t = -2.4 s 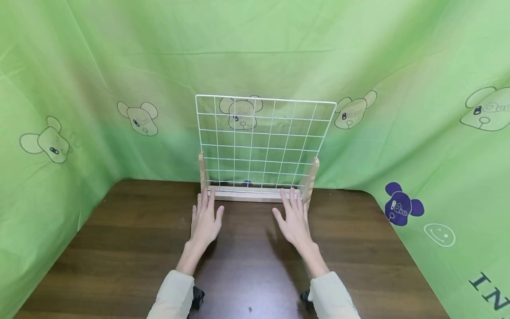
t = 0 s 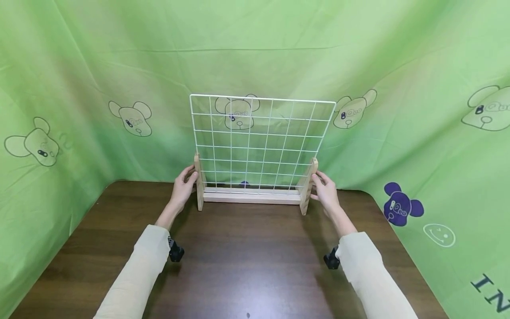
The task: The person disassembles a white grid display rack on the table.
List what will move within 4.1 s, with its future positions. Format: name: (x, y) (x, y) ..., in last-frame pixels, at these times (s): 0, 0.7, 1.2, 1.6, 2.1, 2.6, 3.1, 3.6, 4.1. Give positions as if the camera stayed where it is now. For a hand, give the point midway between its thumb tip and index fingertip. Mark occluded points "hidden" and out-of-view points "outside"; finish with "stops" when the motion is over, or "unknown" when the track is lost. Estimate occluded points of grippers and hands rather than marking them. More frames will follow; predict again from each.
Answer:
white wire grid panel: (257, 149) (257, 148) (257, 149) (254, 150) (250, 153) (246, 157) (244, 160) (241, 161) (238, 163)
wooden rack base: (252, 197) (252, 196) (252, 196) (249, 199) (246, 202) (242, 206) (240, 208) (238, 211) (235, 212)
left hand: (209, 168) (209, 165) (209, 165) (206, 167) (201, 174) (196, 184) (194, 192) (191, 197) (188, 203)
right hand: (329, 171) (329, 172) (329, 172) (327, 172) (323, 172) (319, 171) (317, 170) (313, 169) (309, 170)

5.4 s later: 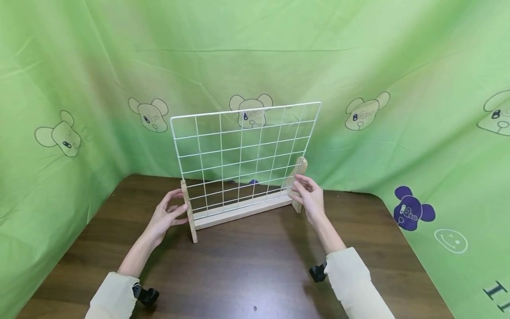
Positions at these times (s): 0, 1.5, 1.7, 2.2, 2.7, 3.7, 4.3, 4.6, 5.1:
white wire grid panel: (250, 161) (250, 161) (250, 161) (249, 161) (250, 161) (249, 152) (250, 142) (250, 140) (250, 136)
right hand: (308, 179) (294, 174) (293, 174) (292, 173) (291, 173) (294, 165) (296, 156) (296, 154) (296, 151)

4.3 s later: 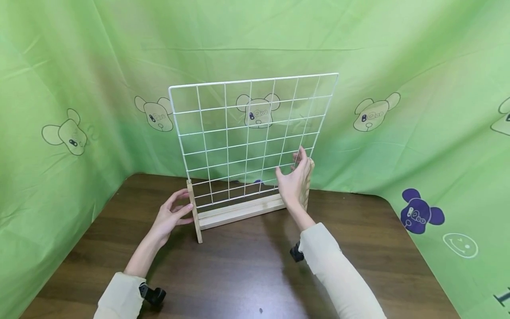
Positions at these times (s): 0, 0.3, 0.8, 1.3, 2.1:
white wire grid panel: (257, 142) (256, 140) (256, 136) (256, 131) (259, 126)
right hand: (303, 157) (303, 154) (304, 151) (304, 147) (306, 143)

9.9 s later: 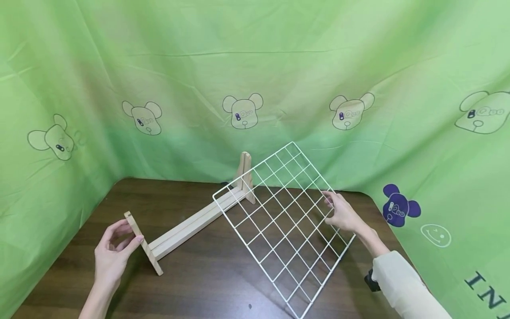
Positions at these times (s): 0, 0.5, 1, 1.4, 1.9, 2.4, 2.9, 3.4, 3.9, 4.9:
white wire grid panel: (291, 214) (290, 220) (286, 231) (285, 237) (285, 243) (285, 245) stops
left hand: (150, 229) (143, 236) (138, 243) (138, 247) (142, 254) (143, 255) (141, 253) stops
right hand: (339, 205) (335, 207) (330, 213) (325, 215) (321, 218) (322, 218) (321, 218) (323, 219) (325, 238) (327, 266)

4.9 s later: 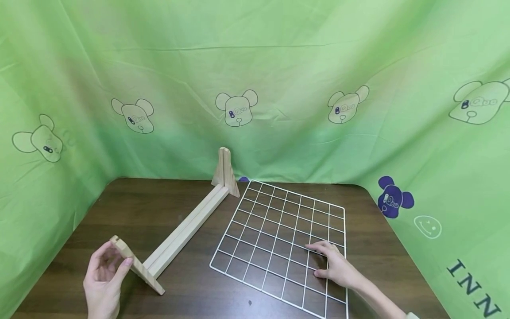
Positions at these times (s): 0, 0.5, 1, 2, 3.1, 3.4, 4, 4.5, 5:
white wire grid panel: (284, 242) (284, 242) (283, 242) (279, 234) (276, 227) (276, 227) (276, 226) (275, 226) (272, 226)
wooden rack base: (192, 225) (192, 225) (192, 225) (186, 222) (183, 219) stops
left hand: (137, 250) (138, 251) (137, 251) (137, 252) (145, 250) (142, 244) (145, 246) (153, 247) (164, 247)
right hand: (323, 260) (323, 259) (322, 259) (318, 245) (313, 235) (313, 233) (313, 233) stops

